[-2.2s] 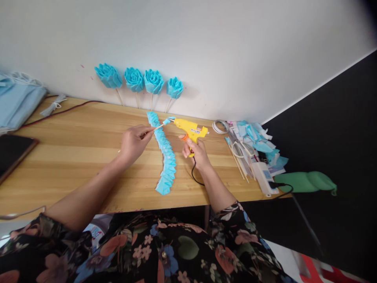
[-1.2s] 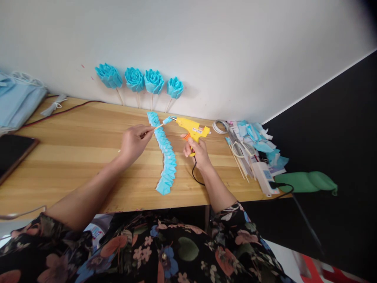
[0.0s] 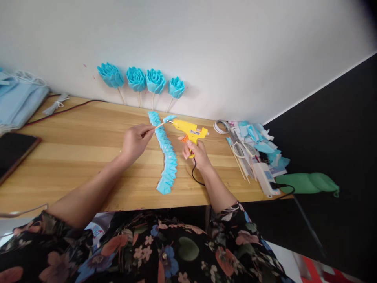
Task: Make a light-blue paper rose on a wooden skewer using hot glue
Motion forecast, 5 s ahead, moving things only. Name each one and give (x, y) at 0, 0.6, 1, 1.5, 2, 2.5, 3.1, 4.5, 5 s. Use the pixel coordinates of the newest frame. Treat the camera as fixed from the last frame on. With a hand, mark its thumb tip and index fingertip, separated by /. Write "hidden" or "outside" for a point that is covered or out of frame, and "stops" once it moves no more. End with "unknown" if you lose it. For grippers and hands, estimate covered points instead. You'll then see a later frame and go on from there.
yellow hot glue gun: (190, 130) (195, 129) (190, 130) (194, 129) (192, 130) (199, 127) (190, 130) stops
right hand: (187, 139)/(179, 142) (190, 136)/(182, 138) (185, 139)/(178, 141) (189, 135)/(181, 138) (187, 138)/(180, 140) (193, 134)/(184, 136) (185, 139)/(178, 141) (185, 138)/(182, 144) (187, 137)/(184, 143)

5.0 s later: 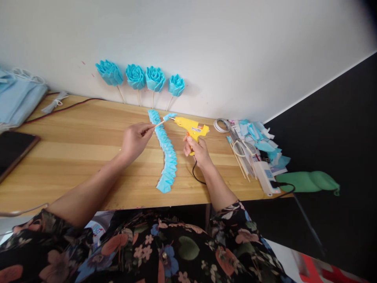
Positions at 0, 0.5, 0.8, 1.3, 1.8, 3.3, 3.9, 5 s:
yellow hot glue gun: (192, 128) (195, 126) (196, 126) (197, 126) (209, 143) (212, 149) stops
wooden skewer with small blue bud: (156, 126) (155, 126) (155, 125) (156, 125) (156, 125) (150, 137) (153, 141) (155, 143)
light-blue petal strip: (169, 151) (169, 151) (169, 151) (169, 151) (169, 151) (163, 141) stops
left hand: (153, 128)/(157, 131) (152, 128)/(157, 130) (152, 128)/(157, 131) (153, 128)/(157, 130) (154, 127)/(157, 126) (148, 138)/(151, 142) (153, 143)/(156, 144) (154, 145)/(157, 147)
right hand: (187, 136)/(184, 142) (189, 134)/(187, 140) (190, 134)/(188, 140) (190, 132)/(189, 134) (209, 149)/(215, 136) (175, 146)/(177, 147) (177, 145)/(179, 146) (178, 144)/(180, 145)

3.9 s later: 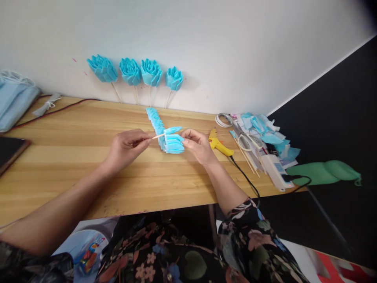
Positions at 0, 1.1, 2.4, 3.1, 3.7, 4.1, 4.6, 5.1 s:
wooden skewer with small blue bud: (153, 138) (155, 140) (150, 143) (146, 148) (144, 150) stops
left hand: (153, 140)/(157, 142) (154, 142)/(158, 145) (157, 146)/(159, 139) (162, 148)/(165, 139) (160, 150)/(162, 153) (160, 150)/(161, 154) (162, 152)/(163, 155) (163, 153)/(162, 158)
right hand: (179, 140)/(181, 142) (180, 139)/(182, 141) (177, 142)/(179, 142) (175, 146)/(176, 147) (175, 150)/(174, 151) (170, 158)/(166, 143) (168, 154)/(169, 151) (168, 153)/(170, 153)

